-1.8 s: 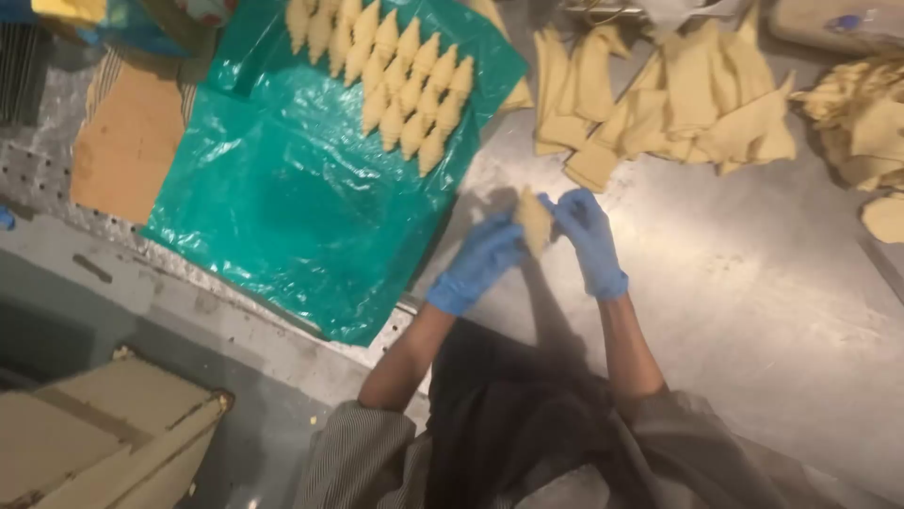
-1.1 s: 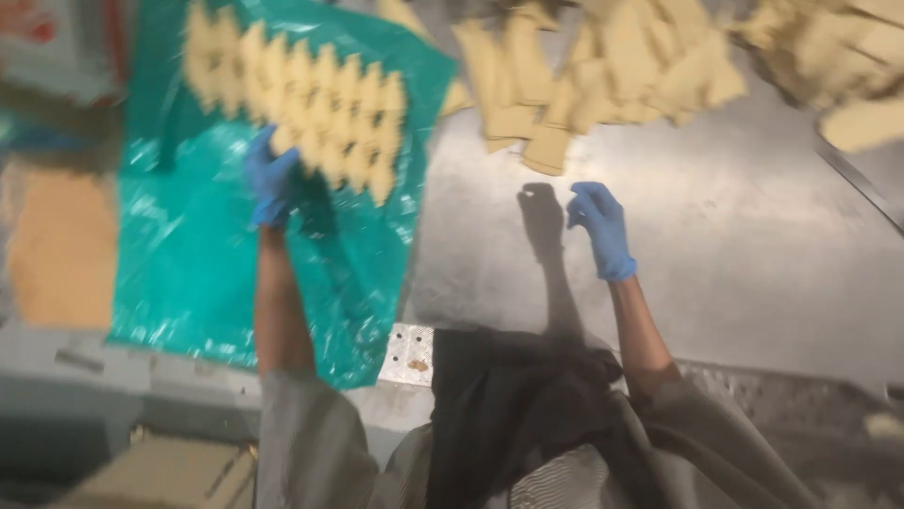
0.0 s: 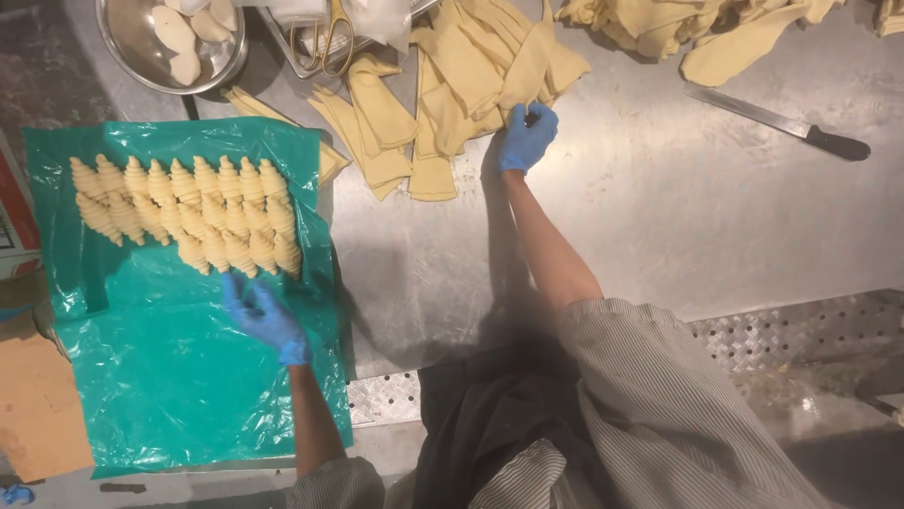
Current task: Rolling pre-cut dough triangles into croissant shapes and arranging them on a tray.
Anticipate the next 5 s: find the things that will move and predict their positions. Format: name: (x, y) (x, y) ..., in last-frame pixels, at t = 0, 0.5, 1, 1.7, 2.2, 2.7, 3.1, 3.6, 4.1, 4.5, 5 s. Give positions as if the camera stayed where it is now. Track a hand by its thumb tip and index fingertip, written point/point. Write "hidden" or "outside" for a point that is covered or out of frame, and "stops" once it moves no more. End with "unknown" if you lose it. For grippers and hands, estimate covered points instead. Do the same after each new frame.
croissant dough piece: (533, 66) (562, 70) (618, 263) (574, 334) (574, 322) (574, 310) (561, 264) (546, 236) (547, 256) (547, 272) (548, 282)
left hand: (259, 283)/(227, 275) (473, 267)/(469, 248) (589, 281)/(592, 275) (558, 351)/(567, 341) (613, 364)/(584, 326) (606, 358)/(583, 322) (598, 351)/(583, 319) (597, 342)/(585, 314) (587, 333)/(548, 306) (576, 345)/(540, 314) (573, 364)/(554, 328)
right hand: (514, 108)/(526, 111) (585, 75)/(598, 65) (622, 295)/(629, 279) (558, 305)/(548, 308) (554, 294)/(548, 299) (548, 249)/(538, 252) (529, 172)/(521, 181) (508, 124)/(502, 130) unknown

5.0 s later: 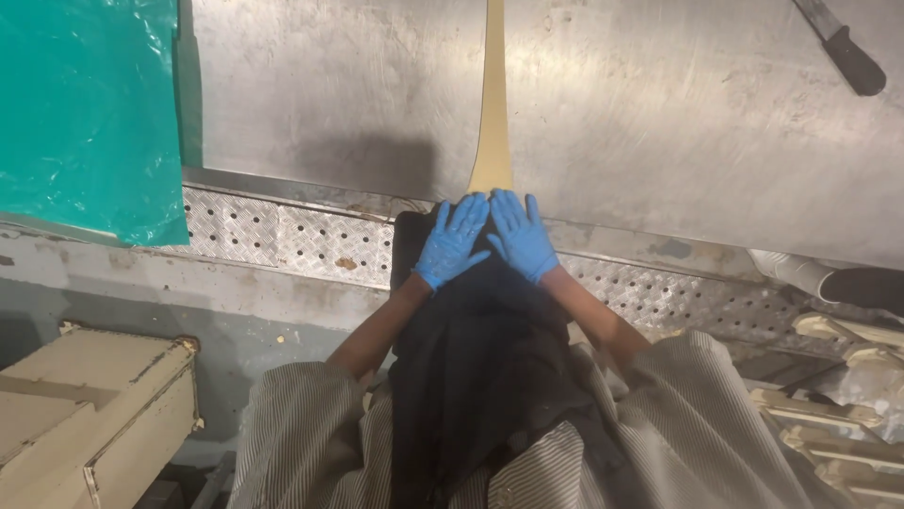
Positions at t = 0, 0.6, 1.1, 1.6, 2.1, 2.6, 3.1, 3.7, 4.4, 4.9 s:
left hand: (488, 249)/(482, 201) (487, 234)/(489, 183) (492, 231)/(488, 175) (491, 218)/(485, 168) (478, 184)/(484, 158) (478, 178)/(480, 160) (473, 185)/(474, 146) (495, 241)/(482, 179) (496, 232)/(487, 166) (492, 200)/(479, 147)
right hand: (490, 237)/(495, 198) (480, 224)/(493, 181) (485, 218)/(491, 177) (487, 208)/(487, 177) (491, 184)/(494, 174) (492, 182)/(496, 172) (487, 181)/(500, 130) (484, 216)/(487, 177) (482, 204)/(489, 162) (482, 185)/(493, 138)

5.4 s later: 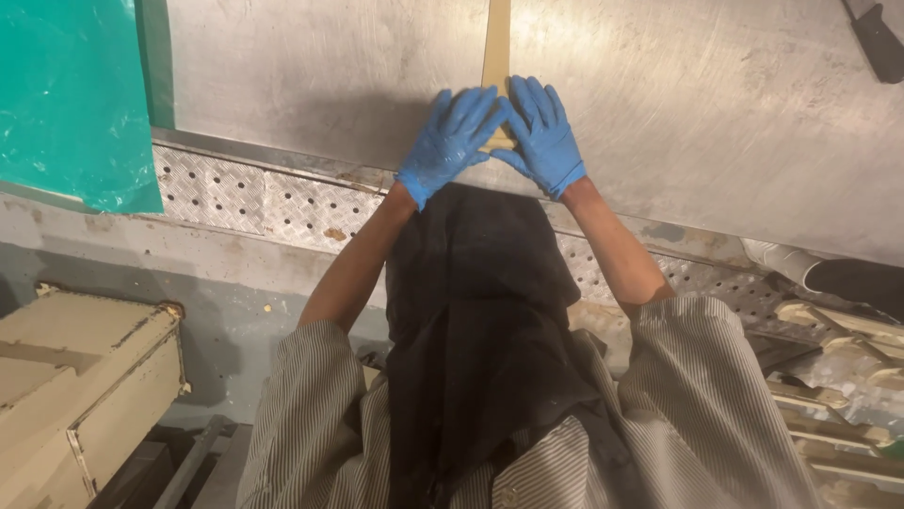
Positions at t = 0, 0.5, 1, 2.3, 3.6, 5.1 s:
croissant dough piece: (496, 99) (495, 95) (495, 109) (498, 90) (497, 57) (609, 190)
left hand: (487, 163)/(502, 103) (481, 173)/(498, 101) (491, 169)/(492, 93) (483, 135)/(494, 104) (491, 112)/(503, 61) (617, 227)/(634, 171)
right hand: (487, 159)/(500, 94) (490, 160)/(500, 89) (492, 161)/(507, 92) (499, 138)/(503, 117) (493, 108)/(496, 80) (637, 207)/(653, 203)

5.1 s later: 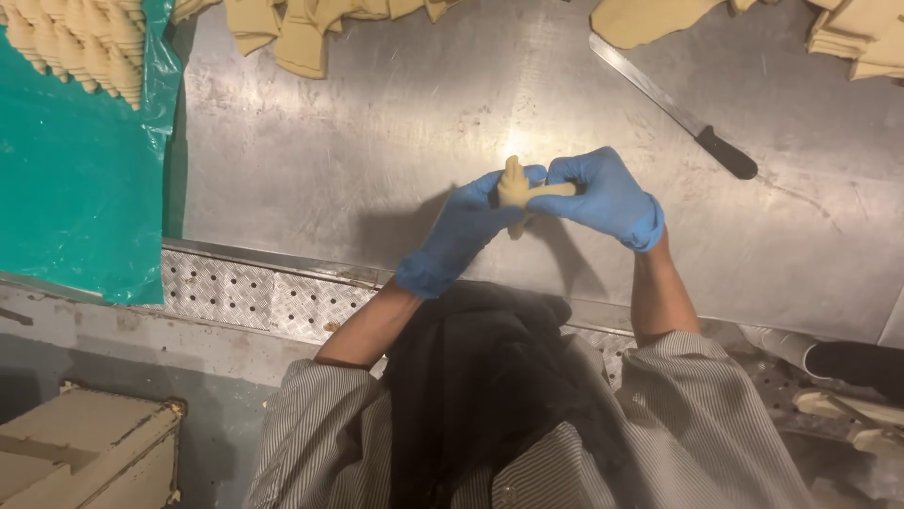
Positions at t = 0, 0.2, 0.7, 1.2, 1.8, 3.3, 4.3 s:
left hand: (520, 212)/(531, 177) (519, 212)/(533, 179) (524, 207)/(540, 184) (522, 205)/(541, 188) (531, 200)/(543, 188) (532, 201)/(544, 189) (512, 197)/(527, 169)
right hand: (536, 201)/(551, 200) (541, 205)/(556, 203) (545, 203)/(556, 200) (547, 201)/(556, 200) (541, 196)/(550, 197) (547, 193)/(556, 195) (542, 176)/(544, 181)

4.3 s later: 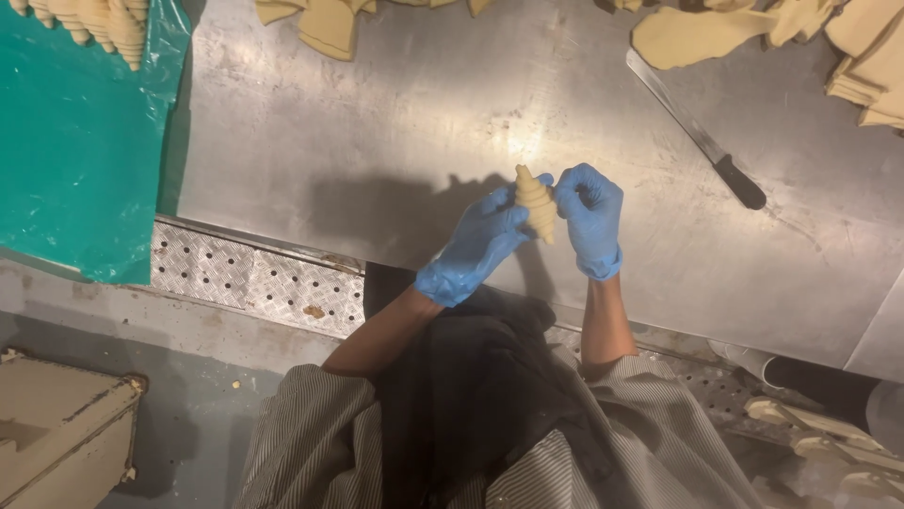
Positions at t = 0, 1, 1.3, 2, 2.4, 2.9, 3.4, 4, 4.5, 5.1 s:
croissant dough piece: (535, 204) (238, 58) (21, 14) outside outside stops
flat dough triangle: hidden hidden hidden hidden outside outside outside outside outside (320, 112)
left hand: (526, 212)/(543, 184) (228, 73)/(262, 56) (31, 38)/(43, 27) outside (76, 38)/(28, 17) (348, 272)/(342, 274) (354, 289)/(356, 313) (344, 292)/(354, 300) (324, 308)/(332, 321) (300, 125)/(319, 103)
right hand: (556, 191)/(558, 196) (277, 35)/(272, 30) (170, 12)/outside (286, 9)/outside outside outside outside outside outside (295, 138)/(292, 107)

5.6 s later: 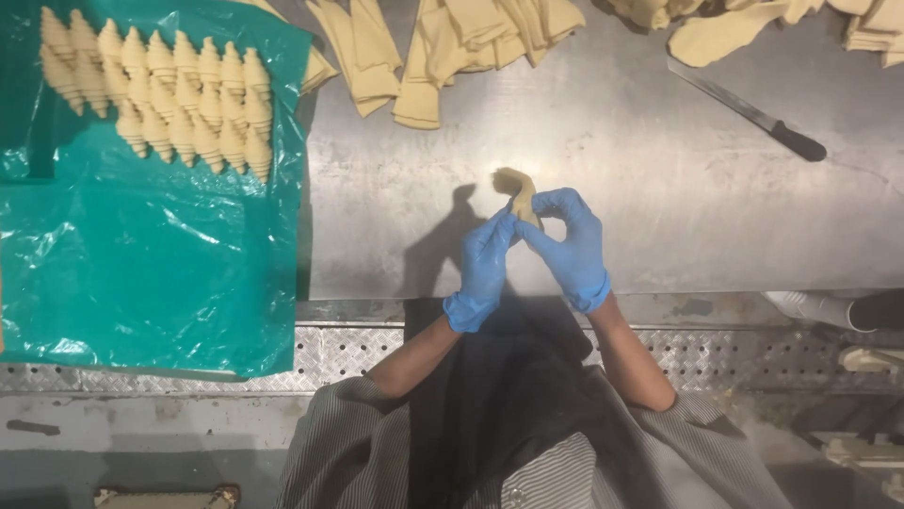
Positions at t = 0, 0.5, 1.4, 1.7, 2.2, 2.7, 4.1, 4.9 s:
flat dough triangle: (520, 198) (573, 183) (450, 216) (488, 210) (569, 210) (591, 216) (559, 197) (564, 157)
left hand: (507, 220)/(519, 204) (579, 207)/(580, 195) (440, 214)/(435, 202) (471, 210)/(476, 188) (536, 223)/(561, 211) (594, 242)/(594, 229) (584, 301)/(567, 254) (592, 285)/(572, 241)
right hand: (522, 222)/(532, 204) (598, 206)/(600, 192) unknown

